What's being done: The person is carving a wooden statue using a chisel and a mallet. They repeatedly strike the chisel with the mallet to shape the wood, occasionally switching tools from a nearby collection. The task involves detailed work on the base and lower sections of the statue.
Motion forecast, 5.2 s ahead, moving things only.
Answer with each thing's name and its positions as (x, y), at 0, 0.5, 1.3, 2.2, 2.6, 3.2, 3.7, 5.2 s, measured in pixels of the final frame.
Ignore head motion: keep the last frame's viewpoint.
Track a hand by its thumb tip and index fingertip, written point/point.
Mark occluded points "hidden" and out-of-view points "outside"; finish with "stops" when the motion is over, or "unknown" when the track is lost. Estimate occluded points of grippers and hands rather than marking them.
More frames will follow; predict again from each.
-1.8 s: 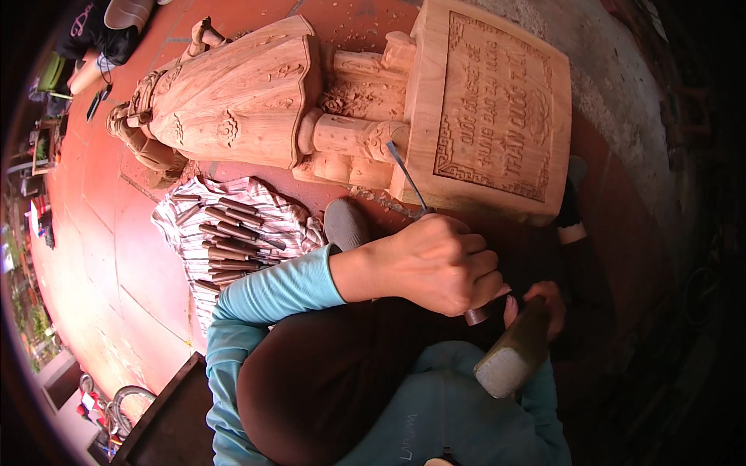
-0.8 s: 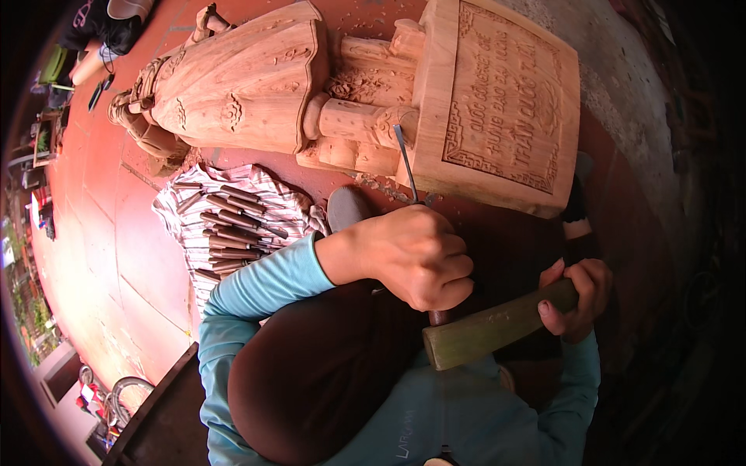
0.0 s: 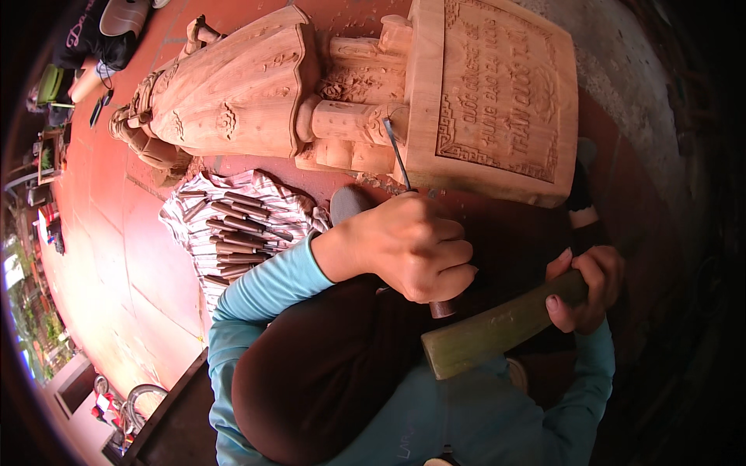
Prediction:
steel chisel with dark wooden handle: (410, 192) (409, 192) (421, 204) (425, 179) (432, 189) (419, 172) (420, 172) (357, 196)
green wooden club mallet: (507, 324) (509, 319) (526, 340) (523, 310) (542, 312) (550, 336) (544, 321) (502, 312)
left hand: (463, 268)/(442, 265) (466, 275)/(455, 261) (481, 284)/(446, 280) (502, 236)/(461, 249) (504, 252)/(472, 263) (498, 226)/(456, 242) (499, 224)/(459, 239) (445, 232)/(440, 223)
right hand: (576, 253)/(544, 296) (574, 251)/(544, 286) (568, 267)/(565, 302) (568, 244)/(577, 263) (570, 240)/(587, 251) (578, 240)/(593, 259) (576, 238)/(584, 256) (562, 241)/(544, 267)

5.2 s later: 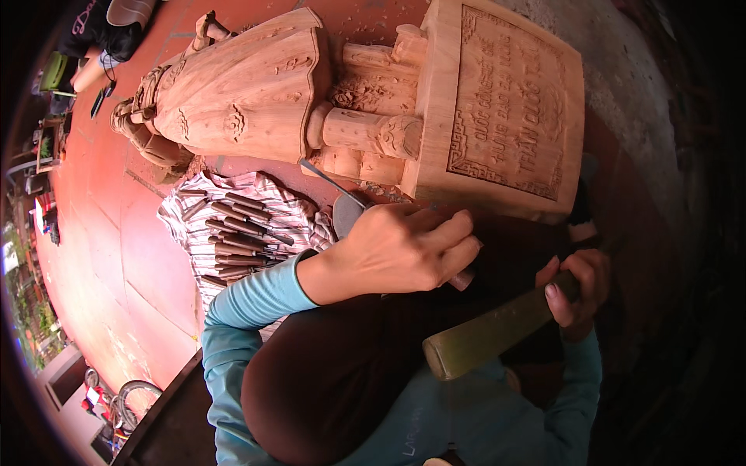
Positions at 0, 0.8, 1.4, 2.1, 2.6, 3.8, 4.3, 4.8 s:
steel chisel with dark wooden handle: (367, 209) (431, 213) (432, 210) (425, 208) (421, 204) (427, 195) (445, 192) (440, 178)
green wooden club mallet: (504, 326) (516, 349) (524, 361) (512, 337) (511, 340) (526, 339) (544, 324) (577, 346)
left hand: (452, 248)/(448, 239) (496, 305)/(451, 290) (501, 296)/(454, 289) (478, 312)/(475, 283) (474, 288)/(456, 281) (497, 269)/(449, 268) (532, 252)/(493, 262) (535, 233)/(490, 246)
right hand: (563, 258)/(547, 285) (562, 276)/(558, 305) (564, 282)/(569, 315) (573, 273)/(558, 303) (573, 270)/(554, 302) (578, 261)/(574, 293) (582, 248)/(595, 264) (577, 258)/(599, 247)

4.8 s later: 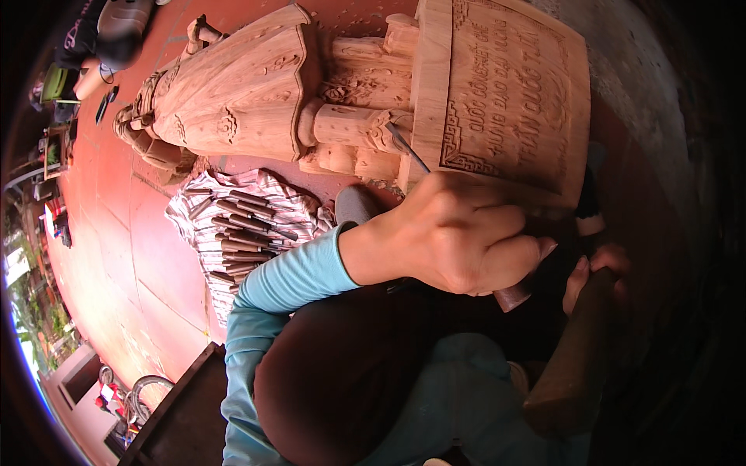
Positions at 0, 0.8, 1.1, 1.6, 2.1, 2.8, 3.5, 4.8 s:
steel chisel with dark wooden handle: (430, 175) (455, 137) (430, 171) (349, 185) (418, 209) (410, 208) (410, 206) (414, 192)
green wooden club mallet: (579, 352) (602, 265) (609, 287) (575, 316) (565, 342) (534, 387) (512, 361) (523, 376)
left hand: (535, 234)/(484, 248) (571, 152)/(540, 168) (527, 214)/(515, 216) (417, 204)/(382, 187) (483, 308)/(430, 292) (472, 304)/(419, 294) (458, 297)/(435, 290) (481, 282)/(436, 279)
right hand: (584, 257)/(606, 248) (591, 223)/(602, 221) (589, 229)/(600, 232) (567, 259)/(581, 251) (565, 272)/(586, 271) (574, 288)/(576, 334) (593, 275)/(552, 327) (591, 274)/(577, 319)

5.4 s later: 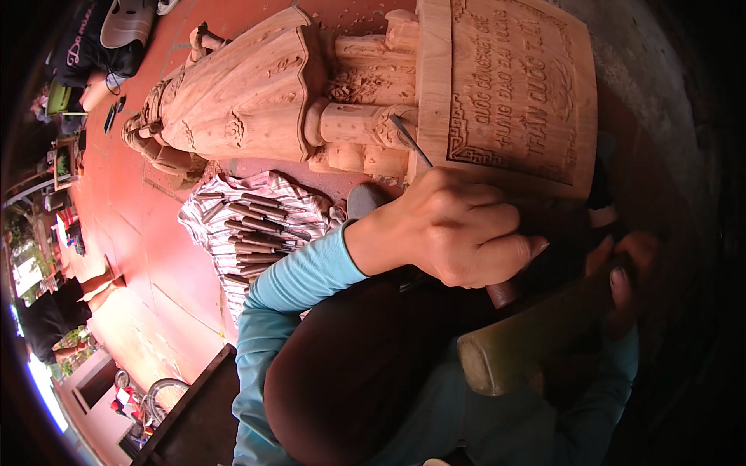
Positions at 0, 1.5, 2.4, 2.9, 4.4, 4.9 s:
steel chisel with dark wooden handle: (434, 170) (454, 134) (372, 195) (464, 89) (408, 55) (424, 94)
green wooden club mallet: (542, 326) (644, 286) (631, 280) (713, 163) hidden hidden
left hand: (523, 234)/(477, 241) (573, 153)/(547, 166) (443, 218)/(409, 183) (611, 111)/(597, 38) outside (557, 76)/outside
right hand: (609, 251)/(621, 247) (614, 223)/(625, 226) (591, 246)/(609, 232) (663, 210)/(680, 169) unknown

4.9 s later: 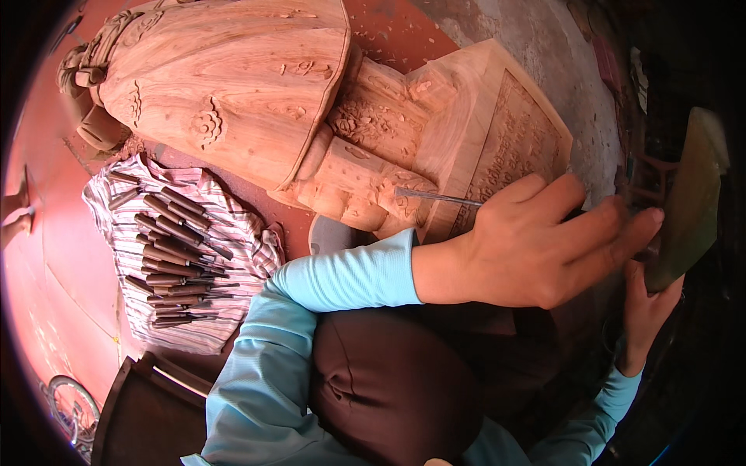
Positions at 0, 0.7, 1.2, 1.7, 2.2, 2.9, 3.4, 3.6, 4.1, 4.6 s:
steel chisel with dark wooden handle: (487, 206) (304, 191) (316, 214) (310, 166) (309, 184) (301, 189) (317, 185) (302, 187) (277, 307) (370, 250)
green wooden club mallet: (690, 210) (529, 119) (512, 116) (512, 117) (518, 118) stops
left hand: (593, 250)/(633, 212) (258, 185)/(218, 145) (286, 218)/(220, 196) (290, 145)/(236, 114) (280, 172)/(226, 144) (273, 179)/(216, 144) (285, 173)/(251, 139) (256, 185)/(218, 150) (327, 260)/(317, 255) (420, 261)/(408, 237)
right hand: (633, 257)/(656, 226) (530, 169)/(538, 124) (504, 145)/(504, 107) (503, 143)/(504, 104) (506, 143)/(503, 107) (507, 139)/(504, 103) stops

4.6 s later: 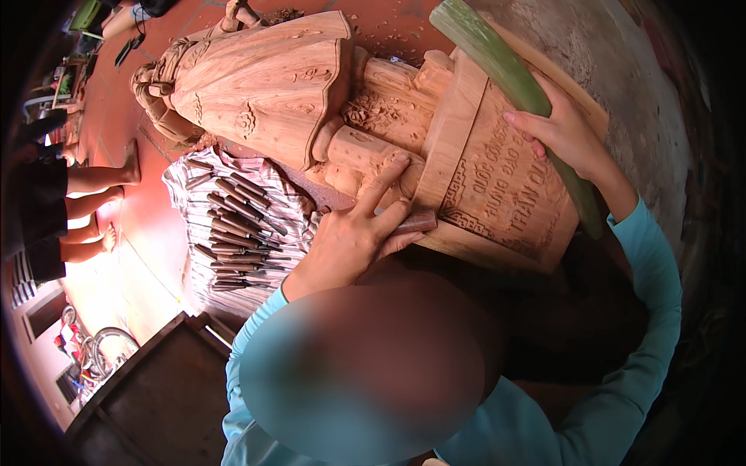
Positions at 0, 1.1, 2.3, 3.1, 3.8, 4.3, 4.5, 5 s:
steel chisel with dark wooden handle: (367, 219) (460, 203) (438, 218) (452, 203) (434, 220) (419, 214) (443, 225) (437, 216)
green wooden club mallet: (525, 93) (680, 273) (588, 335) (586, 325) (585, 336) (589, 350) stops
left hand: (416, 235)/(404, 211) (549, 292)/(579, 257) (507, 317)/(514, 303) (535, 278)/(546, 281) (502, 325)/(516, 313) (499, 325)/(508, 301) (516, 315)/(510, 297) (529, 285)/(483, 284)
right hand: (507, 113)/(510, 79) (628, 203)/(642, 184) (624, 235)/(618, 283) (629, 227)/(631, 261) (625, 225)/(634, 268) (630, 242)/(641, 285) stops

